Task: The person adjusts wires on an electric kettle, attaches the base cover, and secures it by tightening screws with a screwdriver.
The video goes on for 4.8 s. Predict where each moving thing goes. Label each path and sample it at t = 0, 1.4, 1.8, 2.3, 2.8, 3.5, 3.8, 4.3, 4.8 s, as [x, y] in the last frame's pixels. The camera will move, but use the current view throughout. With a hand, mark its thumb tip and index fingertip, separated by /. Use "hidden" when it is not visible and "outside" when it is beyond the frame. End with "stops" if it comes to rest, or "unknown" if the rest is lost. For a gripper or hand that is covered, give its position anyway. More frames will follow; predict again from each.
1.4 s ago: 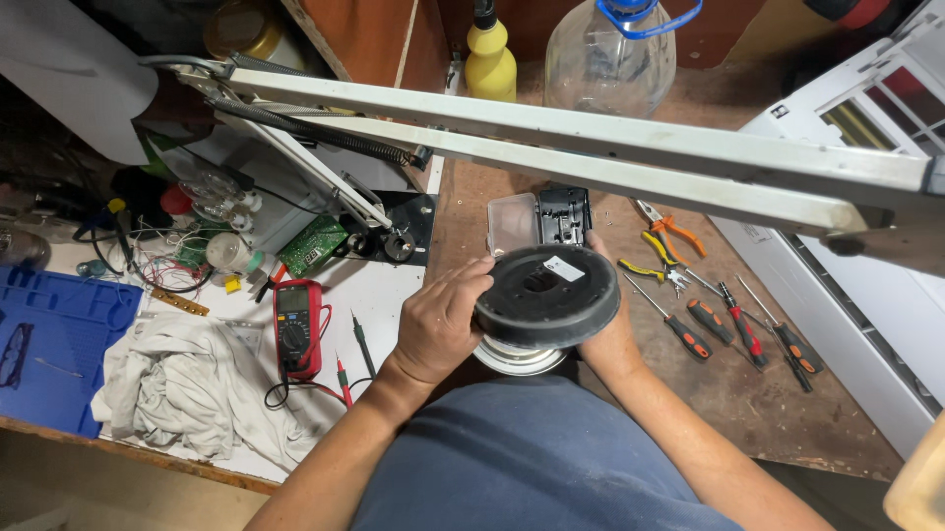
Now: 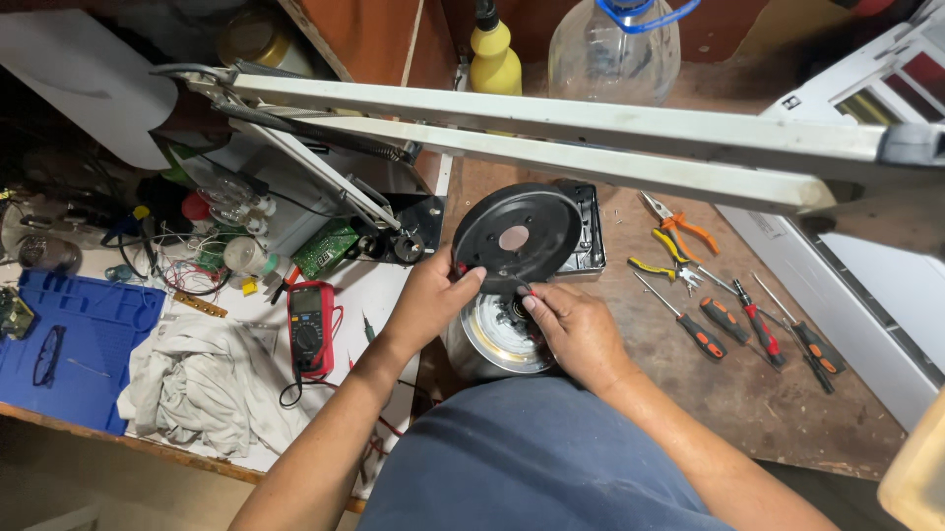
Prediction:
round black kettle base cover: [515, 236] [525, 250] [543, 257] [551, 263] [553, 269] [555, 270] [560, 273] [563, 278] [567, 272]
left hand: [482, 272]/[481, 261] [495, 307]/[503, 274] [506, 304]/[505, 270] [510, 309]/[513, 275] [513, 313]/[516, 278] [517, 314]/[520, 285] [522, 317]/[525, 286] [520, 305]/[528, 275] [524, 308]/[529, 278]
right hand: [526, 298]/[521, 295] [500, 295]/[499, 292] [516, 299]/[525, 298] [518, 303]/[526, 303] [525, 304]/[532, 300] [525, 307]/[524, 301] [522, 302]/[524, 302] [534, 297]/[534, 302] [531, 294]/[534, 297]

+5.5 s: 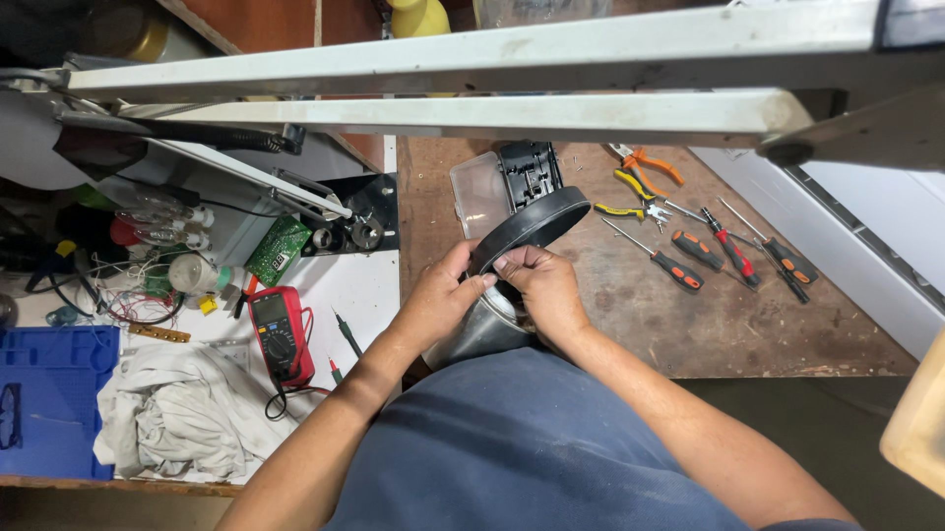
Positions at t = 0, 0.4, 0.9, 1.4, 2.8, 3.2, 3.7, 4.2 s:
stainless steel electric kettle: [480, 324] [498, 316] [504, 318] [505, 316] [511, 319] stops
round black kettle base cover: [530, 230] [587, 247] [599, 267] [593, 254] [615, 261] [617, 261] [622, 260] [622, 254]
left hand: [495, 276]/[493, 241] [535, 259]/[544, 235] [558, 267]/[568, 238] [547, 252]/[563, 228] [569, 259]/[590, 237] [567, 262]/[590, 243] [576, 265]/[597, 244] [568, 267]/[588, 245]
right hand: [495, 259]/[497, 264] [537, 252]/[536, 254] [548, 264]/[545, 265] [575, 275]/[571, 266] [581, 261]/[576, 271] [583, 265]/[592, 271] [570, 265]/[576, 253] [575, 263]/[581, 254]

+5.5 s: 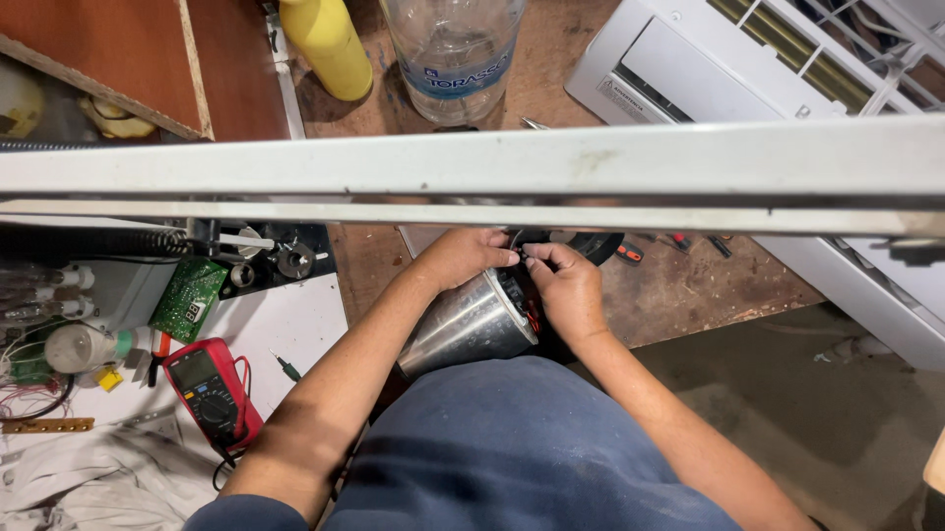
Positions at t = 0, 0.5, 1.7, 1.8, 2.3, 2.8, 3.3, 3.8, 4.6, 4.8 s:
round black kettle base cover: [569, 239] [566, 238] [551, 242] [552, 241] [548, 245] [542, 250] [554, 242] [563, 245] [569, 274] [570, 282]
left hand: [523, 264]/[528, 238] [525, 261]/[530, 223] [516, 256]/[514, 239] [516, 254]/[513, 237] [523, 253]/[514, 242] [519, 260]/[505, 236] [528, 255]/[519, 237] [529, 266]/[537, 238] [524, 271]/[544, 248] [522, 281]/[541, 260]
right hand: [527, 262]/[525, 252] [523, 260]/[533, 249] [526, 257]/[527, 251] [525, 256]/[527, 251] [523, 254]/[524, 257] [528, 256]/[528, 248] [524, 257]/[529, 249] [536, 275]/[538, 272] [529, 284]/[528, 281] [531, 281]/[532, 282]

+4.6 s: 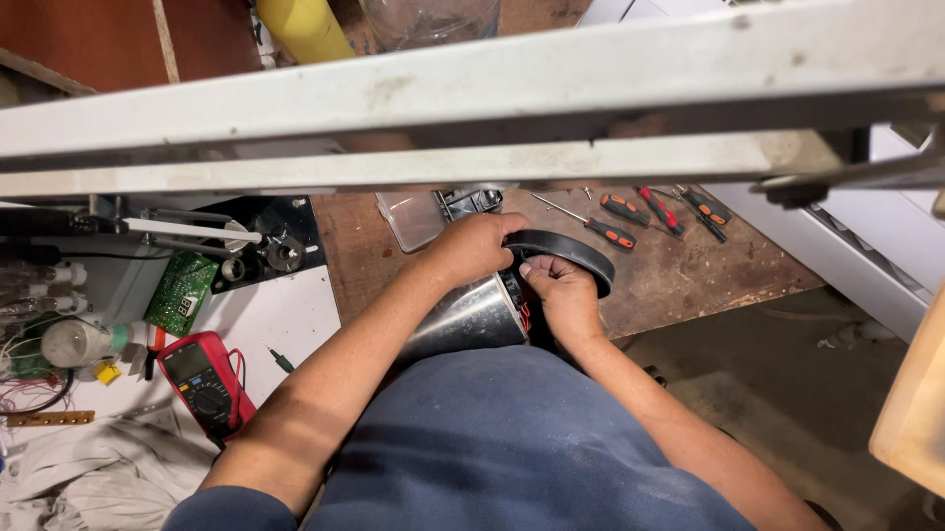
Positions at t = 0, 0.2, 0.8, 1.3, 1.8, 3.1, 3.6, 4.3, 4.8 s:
stainless steel electric kettle: [467, 317] [468, 314] [461, 315] [463, 311] [461, 313] [458, 313] [454, 313] [452, 313] [446, 315]
round black kettle base cover: [560, 260] [561, 268] [571, 270] [572, 267] [575, 267] [575, 273] [573, 276] [569, 277] [552, 294]
left hand: [512, 257]/[533, 233] [510, 267]/[530, 246] [526, 268]/[536, 255] [524, 267]/[532, 253] [525, 267]/[536, 252] [521, 277]/[535, 264] [519, 280]/[528, 266] [521, 276]/[532, 263] [512, 277]/[532, 258]
right hand: [520, 271]/[520, 268] [522, 267]/[523, 269] [532, 274]/[531, 274] [537, 270]/[546, 278] [538, 269]/[554, 284] [533, 278]/[551, 290] [534, 277]/[534, 290] [531, 278]/[532, 287] [690, 284]/[670, 276]

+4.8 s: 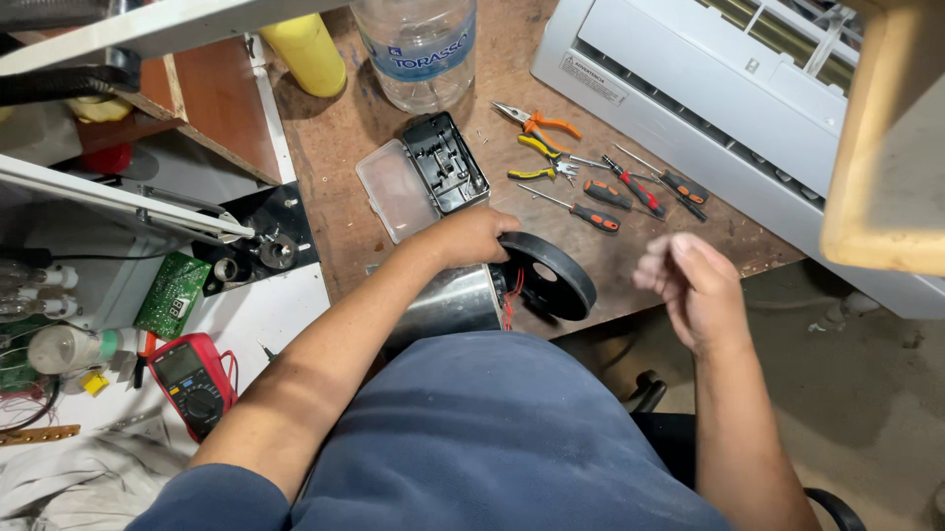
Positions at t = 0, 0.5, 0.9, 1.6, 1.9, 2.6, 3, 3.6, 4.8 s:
stainless steel electric kettle: [443, 301] [434, 308] [419, 307] [448, 307] [423, 328] [406, 328] [408, 327] [421, 333] [429, 326]
round black kettle base cover: [545, 274] [530, 277] [490, 276] [461, 328] [428, 353] [384, 325] [389, 323] [414, 329] [423, 321]
left hand: [505, 259]/[524, 241] [490, 250]/[505, 217] [390, 269]/[384, 271] [369, 295]/[397, 275] [381, 378]/[362, 325] [334, 306]/[330, 287] [353, 280]/[351, 258] [394, 282]/[372, 266] [475, 400]/[399, 257]
right hand: [676, 246]/[657, 242] [515, 281]/[499, 280] [480, 261]/[476, 280] [476, 291]/[491, 275] [481, 303]/[479, 287] [454, 378]/[466, 279] [481, 351]/[463, 281] [488, 327]/[455, 276] [498, 325]/[468, 275]

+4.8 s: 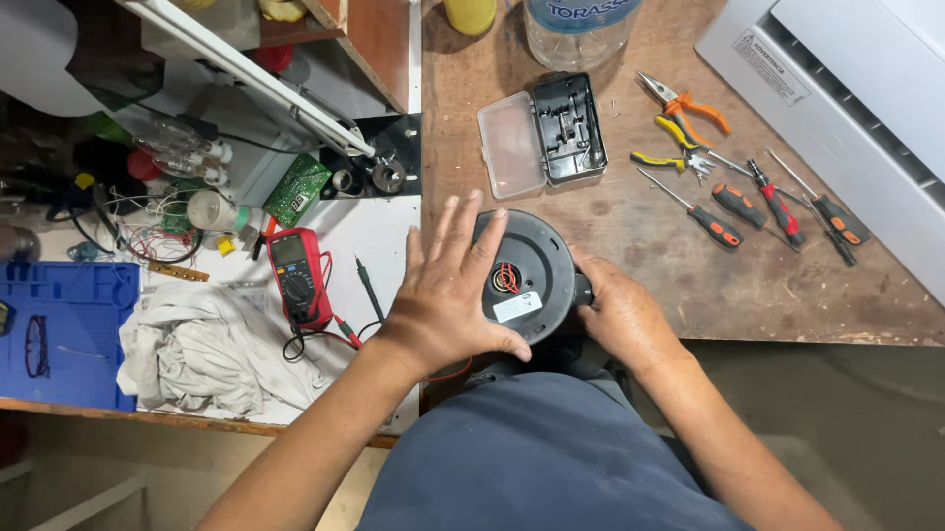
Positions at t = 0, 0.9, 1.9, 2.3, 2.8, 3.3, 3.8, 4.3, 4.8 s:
stainless steel electric kettle: [509, 285] [509, 304] [503, 308] [503, 312] [504, 310] [505, 308] [501, 302] [500, 294] [505, 291]
round black kettle base cover: [506, 277] [504, 290] [468, 307] [474, 306] [475, 299] [492, 297] [493, 295] [495, 286] [500, 285]
left hand: [533, 366]/[502, 211] [476, 276]/[460, 216] [458, 294]/[447, 237] [460, 291]/[449, 238] [460, 281]/[450, 234] [468, 284]/[455, 234] [474, 284]/[464, 238] [477, 272]/[482, 232] [490, 273]/[504, 250]
right hand: [575, 305]/[560, 248] [574, 316]/[563, 266] [509, 294]/[513, 285] [510, 288]/[517, 279] [491, 287]/[488, 266] [503, 267]/[499, 241] [570, 325]/[565, 286] [571, 318]/[566, 277] [576, 314]/[569, 274]

